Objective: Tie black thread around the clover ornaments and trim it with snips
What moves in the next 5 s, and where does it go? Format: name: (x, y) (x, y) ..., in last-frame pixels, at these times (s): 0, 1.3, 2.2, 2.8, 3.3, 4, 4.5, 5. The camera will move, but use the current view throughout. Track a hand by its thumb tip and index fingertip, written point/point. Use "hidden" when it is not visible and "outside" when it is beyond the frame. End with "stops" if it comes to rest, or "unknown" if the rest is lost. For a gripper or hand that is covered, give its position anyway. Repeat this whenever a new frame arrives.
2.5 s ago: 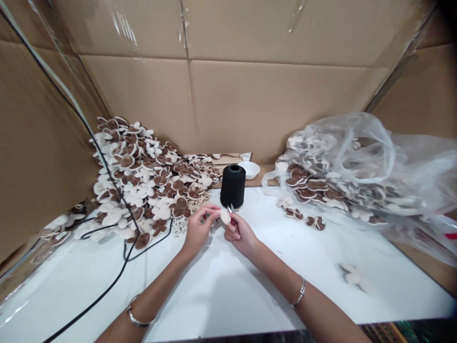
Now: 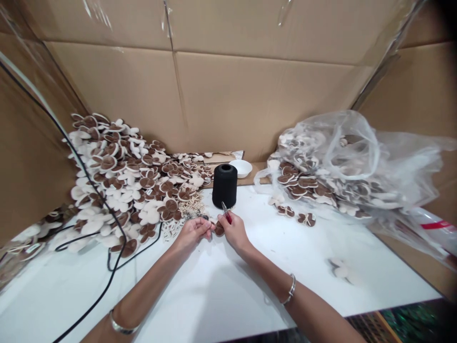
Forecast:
red thread snips: (226, 212) (226, 213) (220, 215) (223, 215) (227, 212) (230, 221) stops
right hand: (218, 215)/(221, 224) (219, 214)/(220, 223) (213, 218)/(214, 227) (213, 226)/(219, 220) (218, 219)/(226, 222) (225, 211)/(233, 229) (224, 214)/(231, 230) (224, 211)/(232, 227)

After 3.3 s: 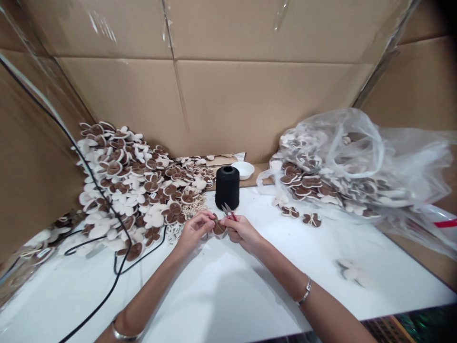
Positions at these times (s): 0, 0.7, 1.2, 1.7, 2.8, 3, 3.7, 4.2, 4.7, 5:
brown and white clover ornament: (219, 227) (220, 225) (221, 226) (221, 225) (222, 228) (222, 225) (223, 214) (221, 214) (217, 223) (218, 220)
red thread snips: (230, 213) (233, 223) (233, 225) (231, 222) (230, 213) (230, 212) (234, 208) (231, 210) (227, 215) (230, 213)
left hand: (215, 222)/(212, 230) (217, 224)/(214, 229) (218, 225)/(214, 230) (218, 226)/(214, 232) (218, 224)/(215, 231) (219, 222)/(215, 229) (216, 220)/(216, 231) (212, 220)/(210, 218) (215, 221)/(216, 231) (214, 219)/(215, 227)
right hand: (221, 221)/(229, 224) (228, 213)/(237, 230) (227, 216)/(235, 232) (227, 212)/(236, 228) (221, 216)/(226, 223) (222, 215)/(227, 222) (228, 209)/(232, 218) (227, 211)/(229, 218) (219, 220)/(219, 223) (222, 215)/(221, 221)

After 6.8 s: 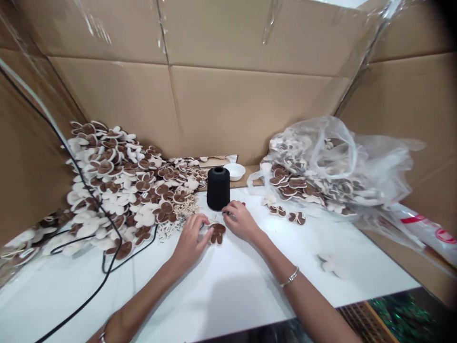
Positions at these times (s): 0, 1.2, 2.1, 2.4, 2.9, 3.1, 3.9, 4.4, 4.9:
left hand: (211, 230)/(211, 228) (208, 236)/(213, 234) (208, 238)/(212, 236) (206, 235)/(212, 233) (206, 236)/(211, 235) (205, 234)/(211, 234) (211, 235)/(209, 238) (211, 231)/(213, 226) (212, 232)/(212, 228)
right hand: (226, 215)/(222, 213) (217, 233)/(212, 234) (221, 231)/(218, 235) (221, 232)/(213, 234) (224, 230)/(217, 232) (224, 231)/(217, 233) (213, 238)/(219, 236) (215, 232)/(216, 231) (212, 235)/(217, 230)

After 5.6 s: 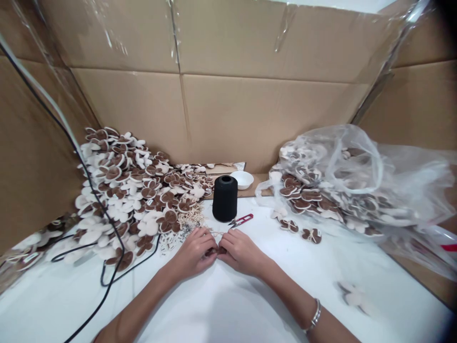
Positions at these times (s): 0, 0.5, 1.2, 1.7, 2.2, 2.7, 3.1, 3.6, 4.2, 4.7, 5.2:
brown and white clover ornament: (216, 250) (214, 251) (211, 251) (212, 253) (213, 253) (213, 254) (213, 253) (206, 230) (205, 221) (203, 226) (206, 228)
left hand: (215, 251)/(217, 254) (216, 251)/(217, 253) (216, 232)/(220, 221) (236, 193)/(231, 176) (241, 186)/(230, 174) (222, 220)/(215, 222) (218, 229)/(214, 236) (214, 261)/(209, 269) (208, 256)/(203, 264) (200, 222)/(197, 222) (216, 217)/(212, 220)
right hand: (217, 255)/(222, 252) (218, 257)/(223, 253) (219, 254)/(218, 256) (219, 254)/(218, 256) (220, 255)/(218, 257) (219, 255)/(219, 258) (219, 255)/(217, 256) (212, 231)/(215, 235) (212, 224)/(210, 228) (211, 229)/(206, 229) (212, 231)/(208, 232)

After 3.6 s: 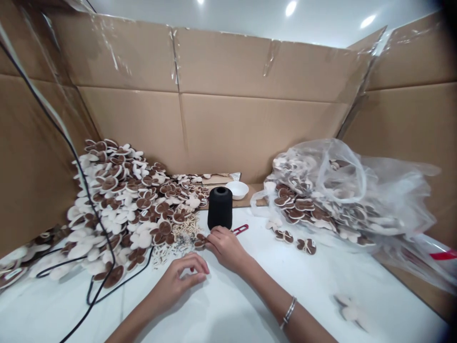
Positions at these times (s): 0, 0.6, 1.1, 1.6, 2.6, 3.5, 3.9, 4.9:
left hand: (207, 274)/(202, 283) (201, 269)/(196, 278) (195, 233)/(191, 234) (210, 227)/(206, 231) (199, 232)/(196, 230) (201, 234)/(203, 237) (201, 240)/(205, 245) (204, 248)/(203, 250)
right hand: (207, 243)/(209, 247) (206, 235)/(205, 239) (205, 240)/(201, 241) (207, 242)/(203, 244) (207, 239)/(201, 239) (206, 242)/(201, 243) (205, 245)/(199, 247) (205, 242)/(202, 246)

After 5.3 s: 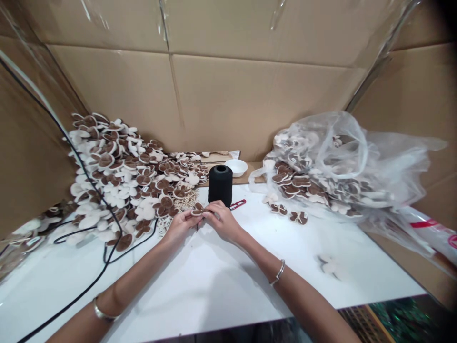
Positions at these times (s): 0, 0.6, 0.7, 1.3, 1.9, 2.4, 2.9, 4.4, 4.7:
brown and white clover ornament: (199, 211) (205, 217) (204, 216) (200, 213) (212, 197) (202, 219) (199, 213) (196, 223) (198, 219)
left hand: (204, 218)/(201, 218) (206, 214)/(203, 223) (206, 216)/(205, 226) (200, 204)/(206, 204) (203, 210)/(211, 207) (200, 213)/(204, 215) (195, 208)/(198, 211) (195, 209)/(198, 207) (203, 212)/(201, 214)
right hand: (205, 213)/(202, 217) (209, 217)/(209, 221) (210, 216)/(210, 223) (205, 214)/(202, 215) (218, 201)/(214, 203) (209, 220)/(206, 222) (207, 216)/(203, 216) (203, 225)/(203, 224) (203, 222)/(204, 219)

